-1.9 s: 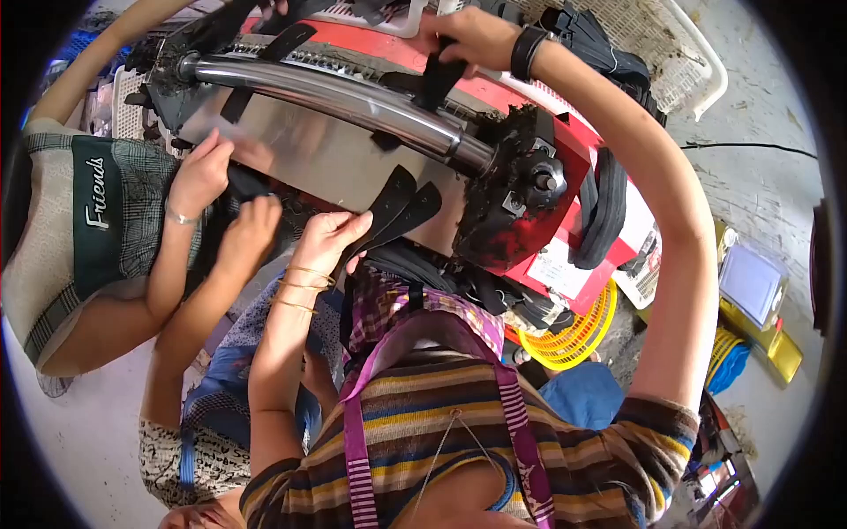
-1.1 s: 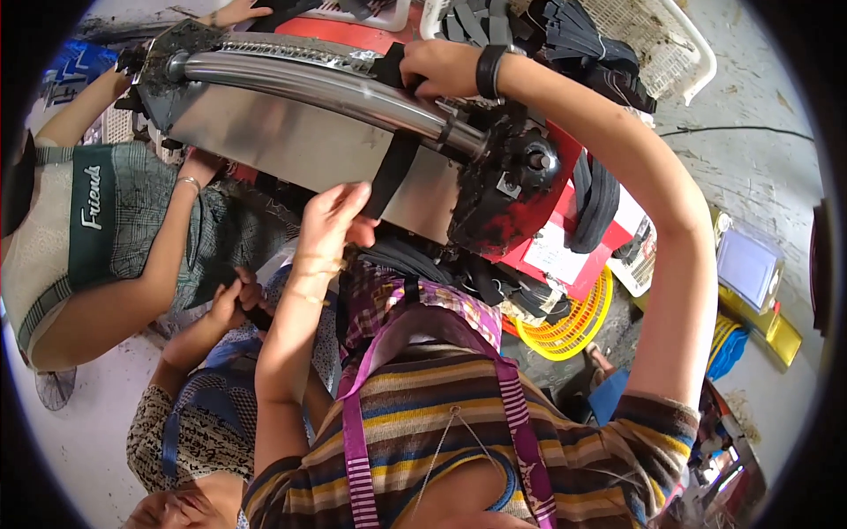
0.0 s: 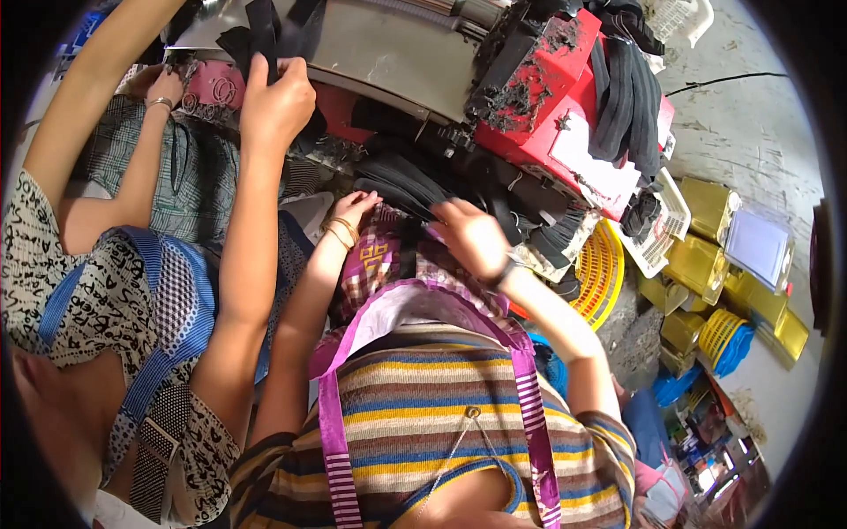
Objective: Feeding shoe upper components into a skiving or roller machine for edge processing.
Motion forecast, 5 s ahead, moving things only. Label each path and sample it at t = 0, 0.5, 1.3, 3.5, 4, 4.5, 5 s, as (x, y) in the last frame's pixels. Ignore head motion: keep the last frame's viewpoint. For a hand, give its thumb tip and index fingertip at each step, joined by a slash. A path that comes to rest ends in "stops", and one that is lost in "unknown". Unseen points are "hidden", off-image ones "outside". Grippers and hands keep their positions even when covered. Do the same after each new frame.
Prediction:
bunch of black shoe strips: (404, 183) (396, 198) (403, 164) (456, 203) (480, 211) (490, 221) (497, 219)
left hand: (376, 195)/(376, 195) (372, 192)/(373, 195) (392, 185)/(398, 177) (465, 220)/(465, 204) (454, 207)/(457, 202) (446, 203)/(446, 205) (455, 204)/(463, 208)
right hand: (435, 236)/(436, 209) (414, 200)/(419, 179) (420, 193)/(429, 171) (450, 232)/(455, 215) (466, 230)/(466, 224) (470, 239)/(472, 226) (477, 241)/(478, 231)

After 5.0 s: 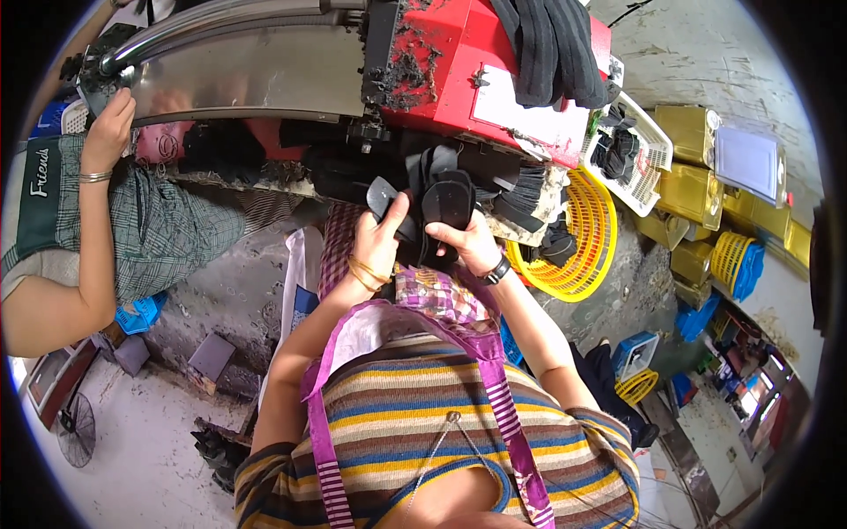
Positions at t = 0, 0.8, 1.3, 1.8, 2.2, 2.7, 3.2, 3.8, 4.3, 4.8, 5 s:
bunch of black shoe strips: (443, 201) (440, 182) (445, 152) (298, 110) (308, 99) (310, 114) (305, 113) (298, 85) outside (555, 36) (555, 36)
black shoe strip: hidden hidden hidden hidden (264, 63) (283, 69) outside outside outside hidden hidden
left hand: (397, 197)/(410, 197) (426, 206)/(425, 206) (380, 195)/(378, 192) (273, 145)/(273, 135) (259, 99)/(259, 119) (259, 117)/(266, 136) (263, 122)/(267, 139) (264, 79)/(276, 93) (325, 223)/(319, 235) (334, 201)/(327, 200) (350, 190)/(349, 196)
right hand: (432, 227)/(432, 217) (442, 197)/(457, 177) (418, 152)/(389, 161) outside outside/(306, 1) outside outside outside unknown

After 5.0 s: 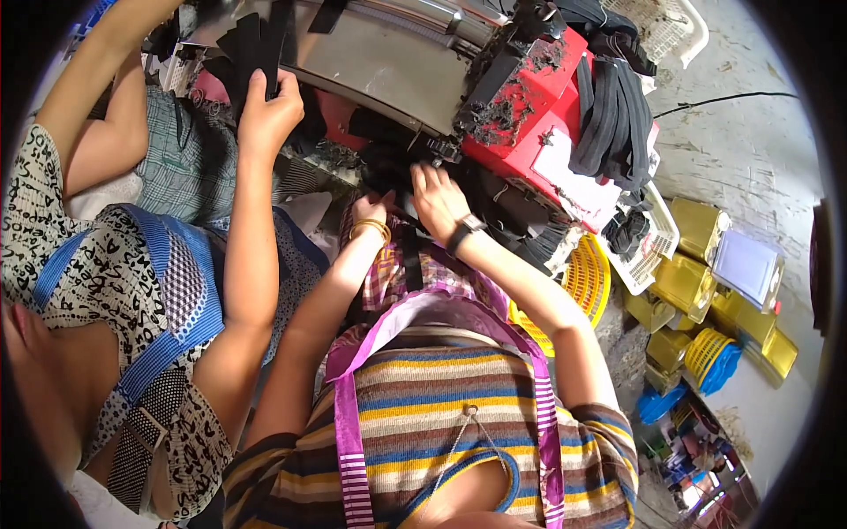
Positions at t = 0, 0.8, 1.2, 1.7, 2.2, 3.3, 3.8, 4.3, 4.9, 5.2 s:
bunch of black shoe strips: (392, 172) (375, 173) (358, 160) (386, 187) (384, 172) (378, 182) (366, 180) (380, 196) (313, 180) (345, 166)
left hand: (387, 191)/(384, 196) (270, 82)/(277, 78) (278, 79)/(277, 79) (268, 71)/(281, 68) (382, 178)/(401, 172) (390, 200)/(389, 183) (382, 198)/(377, 175) (371, 190)/(390, 169) (336, 176)/(338, 169) (345, 164)/(347, 151)
right hand: (417, 200)/(421, 168) (390, 174)/(392, 152) (357, 179)/(361, 154) (389, 192)/(384, 167) (393, 178)/(406, 157) (387, 187)/(405, 177) (384, 181)/(386, 145) (393, 180)/(403, 184) (411, 149)/(408, 127) (360, 173)/(360, 153)

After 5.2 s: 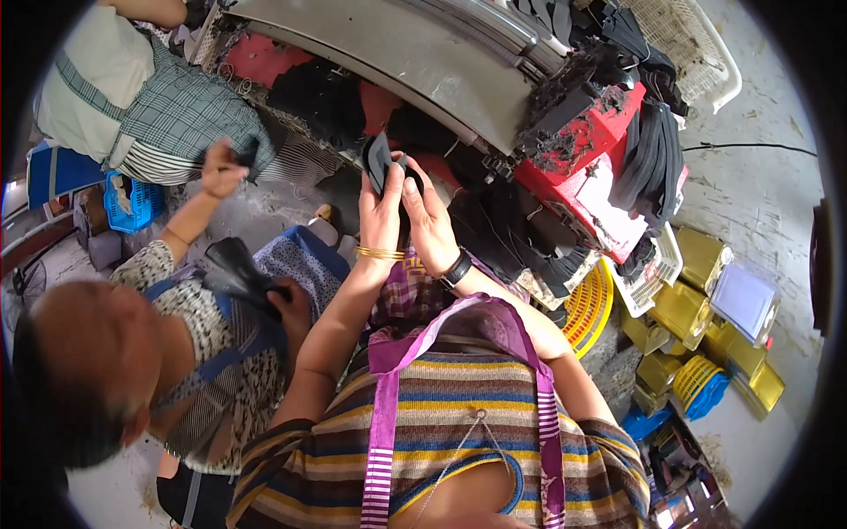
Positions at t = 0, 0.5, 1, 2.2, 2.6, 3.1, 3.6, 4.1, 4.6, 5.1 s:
bunch of black shoe strips: (386, 169) (415, 157) (418, 148) (405, 186) (404, 182) (408, 192) (402, 195) (585, 244) (589, 272) (579, 265)
left hand: (395, 170)/(395, 156) (358, 166)/(405, 142) (408, 167)/(412, 147) (383, 159)/(410, 156) (378, 160)/(408, 156) (374, 176)/(408, 159) (375, 174)/(413, 159) (372, 166)/(389, 177) (506, 227)/(516, 245) (504, 251)/(505, 220)
right hand: (410, 182)/(408, 159) (421, 175)/(407, 157) (424, 171)/(405, 159) (391, 203)/(400, 174) (393, 203)/(395, 179) (394, 206)/(400, 175) (413, 195)/(415, 169) (542, 238)/(533, 225) (576, 271)/(559, 265) (568, 259)/(549, 252)

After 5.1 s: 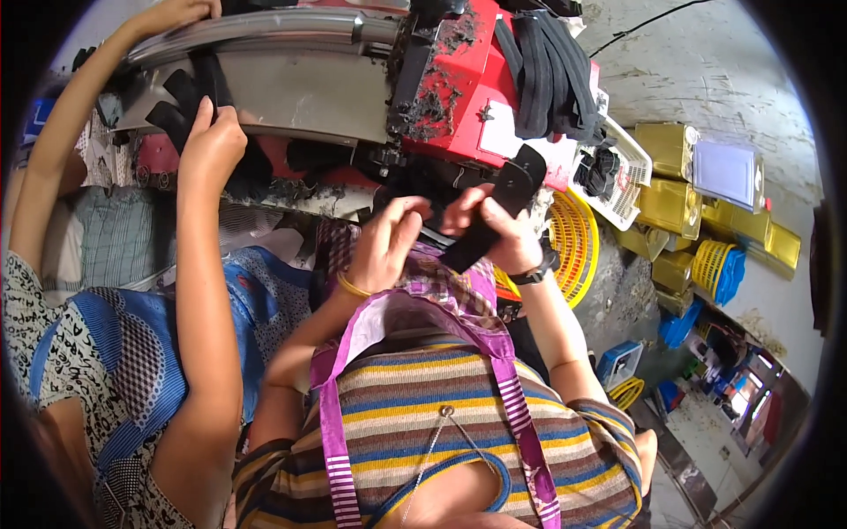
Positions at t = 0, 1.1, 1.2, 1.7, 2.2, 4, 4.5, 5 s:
bunch of black shoe strips: (500, 205) (322, 113) (326, 102) (323, 110) (312, 110) outside (556, 65) (538, 70)
black shoe strip: hidden (311, 85) (314, 69) outside outside outside hidden hidden
left hand: (426, 224)/(418, 193) (304, 112)/(304, 142) (304, 97)/(300, 129) (307, 103)/(299, 134) (299, 120)/(299, 146) (482, 162)/(482, 123) (512, 104)/(498, 66) (504, 116)/(492, 83)
right hand: (483, 204)/(464, 206) outside (344, 8)/(337, 9) outside outside outside (583, 106)/(548, 82) (552, 104)/(516, 98)

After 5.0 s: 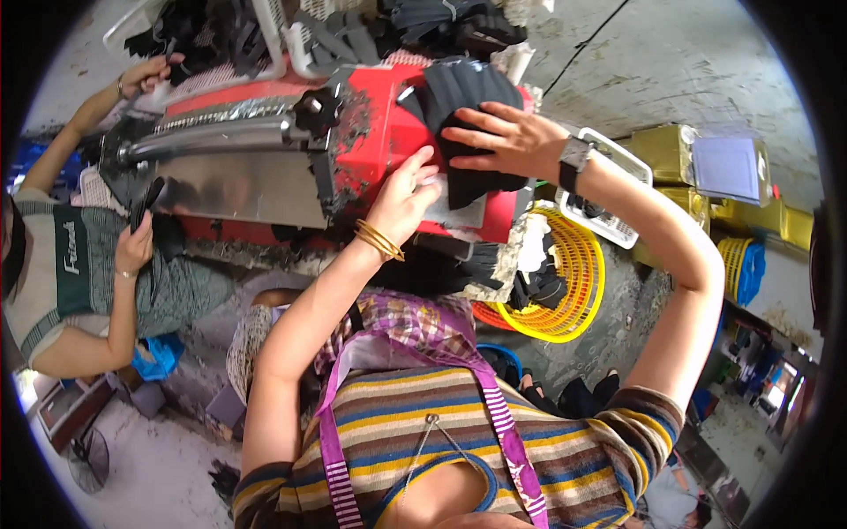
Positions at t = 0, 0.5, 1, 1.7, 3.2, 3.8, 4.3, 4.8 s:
thick bunch of black shoe strips: (423, 271) (423, 271) (423, 271) (350, 275) (275, 310) (229, 302) (255, 216) (266, 212)
left hand: (435, 187)/(427, 151) (347, 279)/(351, 275) (357, 277)/(357, 274) (326, 297)/(340, 268) (287, 301)/(320, 284) (264, 301)/(280, 302) (261, 245)/(272, 229) (264, 198)/(260, 223)
right hand: (492, 156)/(452, 161) (489, 151)/(443, 137) (420, 287)/(410, 268) (376, 298)/(386, 280) (283, 258)/(286, 215) (234, 291)/(239, 267) (211, 137)/(255, 113) (283, 98)/(281, 97)

